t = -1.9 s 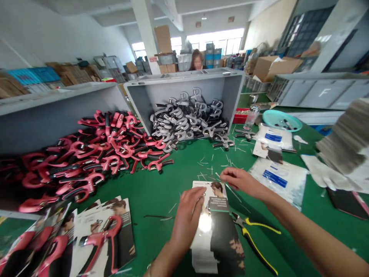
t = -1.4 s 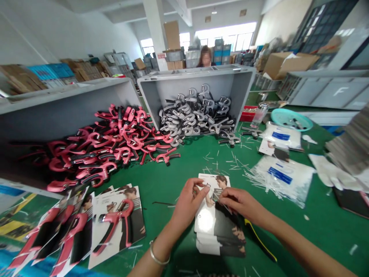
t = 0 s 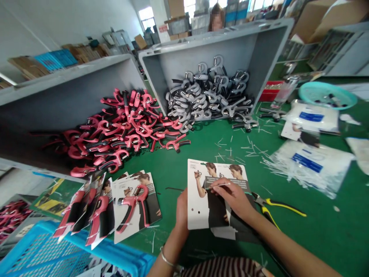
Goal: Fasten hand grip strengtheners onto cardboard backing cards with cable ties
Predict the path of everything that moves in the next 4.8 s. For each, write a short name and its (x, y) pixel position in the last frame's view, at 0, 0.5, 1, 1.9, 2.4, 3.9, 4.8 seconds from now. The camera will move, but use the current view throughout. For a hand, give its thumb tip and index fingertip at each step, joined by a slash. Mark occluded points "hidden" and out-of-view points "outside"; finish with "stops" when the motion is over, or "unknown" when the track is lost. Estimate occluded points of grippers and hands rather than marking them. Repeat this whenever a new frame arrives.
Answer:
printed cardboard backing card: (208, 195) (207, 200) (209, 200) (201, 192) (212, 198) (226, 218) (227, 218)
small bunch of white cable ties: (220, 185) (216, 190) (216, 190) (211, 191) (226, 193) (231, 184) (220, 180)
left hand: (202, 196)/(199, 195) (195, 214)/(200, 206) (201, 206)/(210, 202) (195, 196)/(194, 181) (194, 189)/(193, 187) (203, 195)/(206, 192) (207, 180)/(211, 185)
right hand: (216, 188)/(212, 189) (215, 191)/(211, 192) (218, 190)/(212, 189) (209, 195)/(208, 192) (228, 195)/(226, 197) (232, 187)/(229, 182) (216, 186)/(216, 187)

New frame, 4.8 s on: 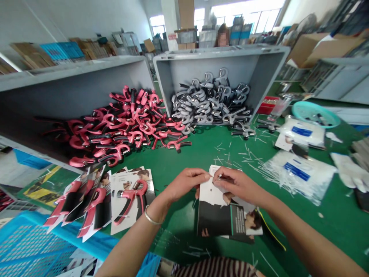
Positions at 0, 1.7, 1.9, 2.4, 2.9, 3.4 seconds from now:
printed cardboard backing card: (225, 212) (246, 224) (232, 230) (226, 227) (228, 233) (228, 237)
small bunch of white cable ties: (220, 178) hidden (219, 187) (217, 190) (215, 196) (215, 199)
left hand: (209, 176)/(211, 182) (214, 215)/(220, 210) (207, 203)/(212, 202) (205, 206)/(213, 205) (204, 214)/(211, 213) (204, 218)/(210, 218)
right hand: (217, 182)/(216, 184) (223, 194)/(220, 193) (217, 191)/(218, 193) (216, 194)/(213, 195) (214, 201)/(212, 202) (213, 203)/(212, 205)

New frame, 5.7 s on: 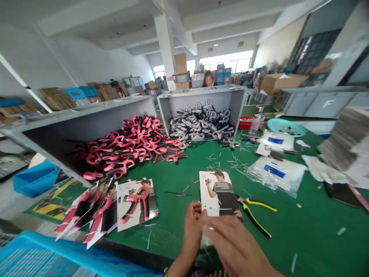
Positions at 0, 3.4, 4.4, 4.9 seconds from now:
left hand: (204, 210)/(199, 206) (197, 195)/(199, 183) (179, 175)/(183, 174) (177, 164)/(181, 159)
right hand: (222, 255)/(210, 236) (291, 257)/(286, 248) (250, 232)/(245, 223) (249, 219)/(244, 214)

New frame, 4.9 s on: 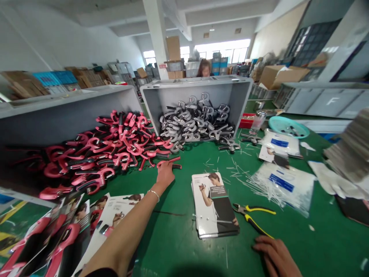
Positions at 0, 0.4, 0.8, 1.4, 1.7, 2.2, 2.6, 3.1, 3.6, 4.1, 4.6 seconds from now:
pink and black hand grip strengthener: (168, 164) (175, 208) (179, 227) (211, 194) (216, 204) (216, 197) (216, 196) (215, 196) (214, 196) (214, 194) (212, 201)
left hand: (170, 173)/(174, 166) (175, 217)/(177, 215) (174, 239)/(170, 241) (210, 202)/(204, 205) (204, 198)/(204, 206) (212, 193)/(215, 193) (212, 195)/(216, 196) (211, 195)/(215, 195) (212, 197)/(215, 196) (212, 197)/(214, 201) (211, 226)/(204, 216)
right hand: (260, 254)/(253, 245) (267, 225)/(258, 215) (244, 228)/(234, 222) (218, 202)/(220, 204) (228, 216)/(228, 211) (218, 207)/(214, 208) (216, 197)/(215, 201) (215, 202)/(214, 207) (214, 202)/(212, 205) (215, 195)/(211, 189) (221, 215)/(218, 214)

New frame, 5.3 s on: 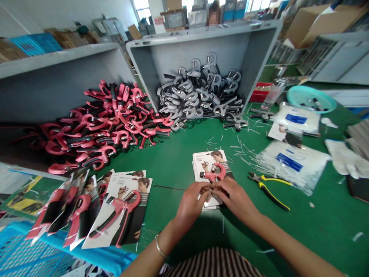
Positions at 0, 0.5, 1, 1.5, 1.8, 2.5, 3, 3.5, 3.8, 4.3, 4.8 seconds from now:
printed cardboard backing card: (213, 179) (213, 179) (213, 179) (213, 179) (213, 179) (213, 179) (213, 179) (213, 179) (200, 179) (211, 177) (207, 178)
pink and black hand grip strengthener: (215, 178) (215, 178) (215, 177) (215, 177) (216, 178) (215, 177) (212, 174) (211, 179) (198, 176) (211, 176) (207, 177)
yellow and black cutting pliers: (266, 185) (266, 185) (266, 185) (266, 185) (266, 185) (266, 185) (266, 185) (266, 185) (266, 185) (256, 191) (237, 183)
left hand: (209, 192)/(211, 188) (209, 193)/(210, 193) (208, 192)/(209, 193) (210, 194)/(212, 198) (209, 197)/(210, 200) (210, 202)/(208, 191) (200, 192)/(201, 187) (195, 192)/(196, 187) (185, 188)/(180, 181) (203, 180)/(203, 178) (200, 179)/(198, 179)
right hand: (214, 190)/(211, 189) (215, 192)/(216, 195) (214, 193)/(214, 195) (214, 194)/(214, 196) (212, 195)/(215, 198) (214, 197)/(213, 199) (201, 188)/(200, 187) (236, 194)/(231, 187) (270, 195)/(269, 179) (255, 202)/(251, 198) (246, 186)/(228, 170)

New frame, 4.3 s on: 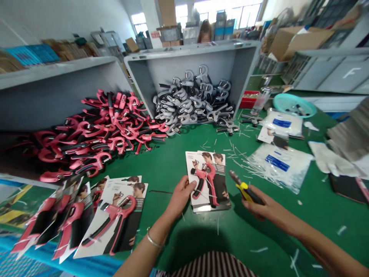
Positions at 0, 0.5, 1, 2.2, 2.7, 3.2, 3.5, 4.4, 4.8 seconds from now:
printed cardboard backing card: (205, 178) (201, 180) (201, 180) (187, 171) (182, 173) (126, 211) (134, 212) stops
printed cardboard backing card: (220, 181) (220, 181) (220, 181) (220, 181) (220, 181) (220, 181) (220, 181) (202, 176) (201, 178)
pink and black hand grip strengthener: (205, 178) (202, 179) (201, 179) (190, 170) (183, 172) (129, 212) (135, 212) stops
yellow and black cutting pliers: (247, 191) (228, 184) (221, 183) (208, 207) (213, 227) (251, 212) stops
small bunch of white cable ties: hidden hidden hidden hidden hidden hidden hidden (241, 182) (223, 195)
left hand: (197, 182)/(197, 181) (194, 182)/(193, 182) (196, 181)/(194, 182) (182, 180)/(183, 180) (173, 179)/(173, 176) (128, 198)/(123, 184) (192, 179)/(187, 174) (206, 200)/(214, 189) (211, 208)/(213, 210)
right hand: (245, 201)/(242, 198) (238, 187)/(221, 172) (227, 188)/(223, 182) (206, 213)/(204, 200) (212, 231)/(208, 230) (247, 190)/(237, 184) (256, 173)/(246, 171) (248, 186)/(243, 185) (228, 190)/(223, 186)

